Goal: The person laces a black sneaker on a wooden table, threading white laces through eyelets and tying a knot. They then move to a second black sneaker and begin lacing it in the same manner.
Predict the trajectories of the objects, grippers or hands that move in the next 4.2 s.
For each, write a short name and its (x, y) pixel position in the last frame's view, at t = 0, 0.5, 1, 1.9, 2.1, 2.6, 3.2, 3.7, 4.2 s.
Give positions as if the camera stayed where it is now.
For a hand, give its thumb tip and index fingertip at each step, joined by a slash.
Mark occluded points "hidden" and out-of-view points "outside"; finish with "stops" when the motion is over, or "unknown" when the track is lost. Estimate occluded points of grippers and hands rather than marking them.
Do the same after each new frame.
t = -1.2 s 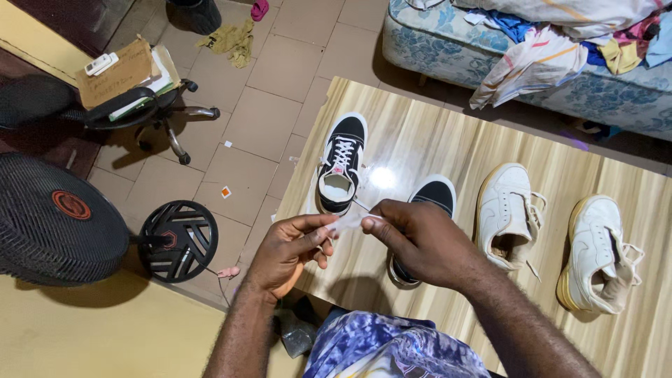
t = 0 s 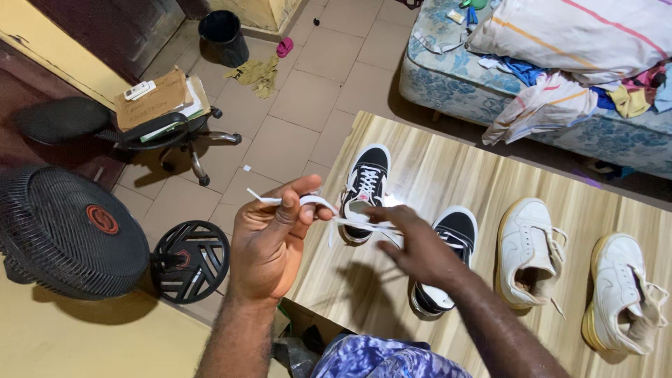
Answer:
white shoelace: (334, 213) (374, 189) (378, 195) (393, 217) (395, 218) (411, 269) (426, 286) (428, 279) (430, 274)
left hand: (290, 200)/(315, 186) (350, 182)/(379, 159) (368, 193)/(394, 173) (392, 213)/(416, 195) (398, 215)/(422, 198) (409, 262)/(438, 250) (420, 280)/(446, 271) (423, 268)/(448, 260) (425, 270)/(449, 251)
right hand: (380, 245)/(372, 214) (468, 244)/(464, 236) (459, 239)/(463, 237) (455, 241)/(456, 225) (452, 243)/(447, 230) (452, 238)/(460, 217) (456, 240)/(456, 230) (456, 250)/(459, 243) (454, 259)/(454, 230)

